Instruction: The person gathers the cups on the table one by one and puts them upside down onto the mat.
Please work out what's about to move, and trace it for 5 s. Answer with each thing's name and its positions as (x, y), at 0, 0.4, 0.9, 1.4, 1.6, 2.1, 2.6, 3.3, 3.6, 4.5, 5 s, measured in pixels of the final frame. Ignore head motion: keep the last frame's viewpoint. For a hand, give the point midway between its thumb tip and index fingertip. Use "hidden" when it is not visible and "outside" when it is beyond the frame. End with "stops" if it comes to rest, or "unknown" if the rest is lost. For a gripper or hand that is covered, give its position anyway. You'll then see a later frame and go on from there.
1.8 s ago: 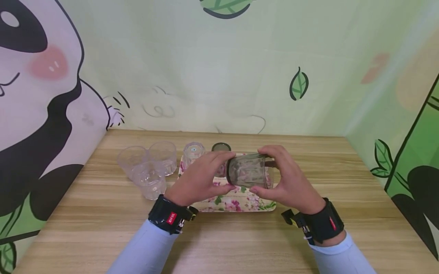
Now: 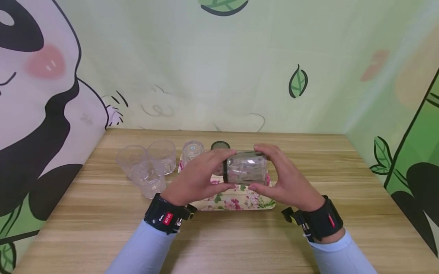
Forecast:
smoky green glass cup: (245, 168) (244, 168) (238, 165) (236, 164) (234, 164) (233, 166) (237, 166) (241, 164) (242, 163) (244, 162) (246, 165)
left hand: (232, 167) (231, 168) (229, 165) (227, 163) (228, 163) (229, 164) (236, 161) (242, 159) (242, 157) (244, 156) (246, 159)

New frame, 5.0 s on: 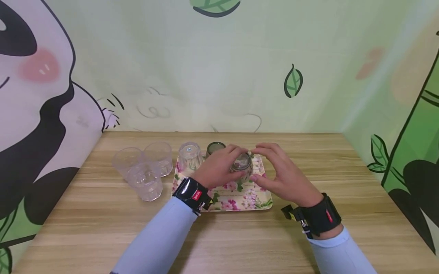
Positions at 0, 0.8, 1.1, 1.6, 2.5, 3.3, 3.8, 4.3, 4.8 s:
left hand: (242, 160) (244, 159) (245, 158) (245, 159) (241, 156) (232, 159) (228, 162) (224, 161) (226, 165)

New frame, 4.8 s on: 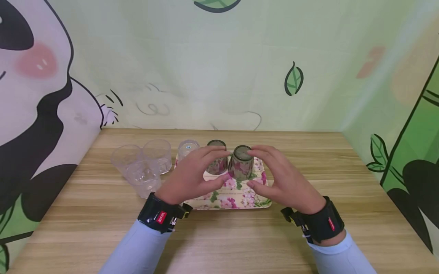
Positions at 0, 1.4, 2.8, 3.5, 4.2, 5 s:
left hand: (226, 163) (223, 163) (218, 159) (206, 162) (190, 164) (166, 166)

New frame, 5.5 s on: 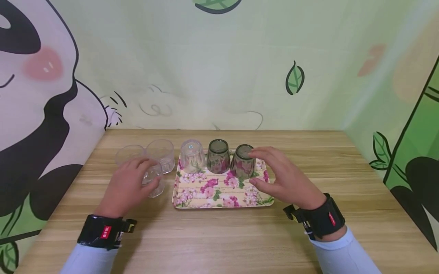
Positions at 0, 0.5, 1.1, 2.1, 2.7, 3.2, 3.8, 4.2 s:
clear faceted glass cup: (151, 178) (151, 178) (151, 179) (152, 182) (153, 182) (154, 185) (165, 172) (174, 169)
left hand: (162, 168) (161, 168) (161, 169) (162, 170) (161, 171) (163, 172) (167, 165) (174, 165)

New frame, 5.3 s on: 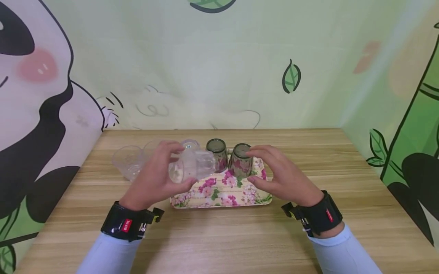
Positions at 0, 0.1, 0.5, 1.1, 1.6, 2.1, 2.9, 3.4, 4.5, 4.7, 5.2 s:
clear faceted glass cup: (192, 166) (194, 165) (198, 166) (206, 171) (213, 175) (218, 180) (221, 181) (223, 180) (227, 176) (228, 176) (235, 174)
left hand: (190, 164) (192, 163) (196, 164) (203, 171) (208, 176) (211, 180) (213, 181) (213, 180) (215, 176) (214, 176) (206, 169)
right hand: (243, 165) (243, 164) (242, 165) (242, 165) (240, 168) (236, 172) (232, 176) (233, 177) (234, 174) (233, 175) (238, 171)

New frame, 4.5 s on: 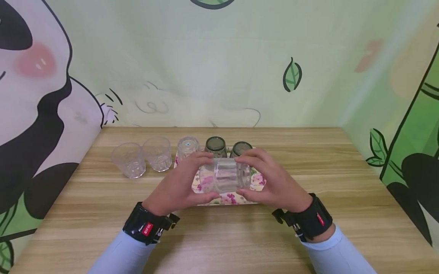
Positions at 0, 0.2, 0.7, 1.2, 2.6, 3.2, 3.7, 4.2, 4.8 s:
clear faceted glass cup: (226, 175) (227, 175) (233, 172) (241, 170) (248, 172) (246, 176) stops
left hand: (214, 175) (213, 174) (205, 168) (202, 162) (201, 163) (201, 164) stops
right hand: (233, 173) (232, 173) (237, 169) (243, 162) stops

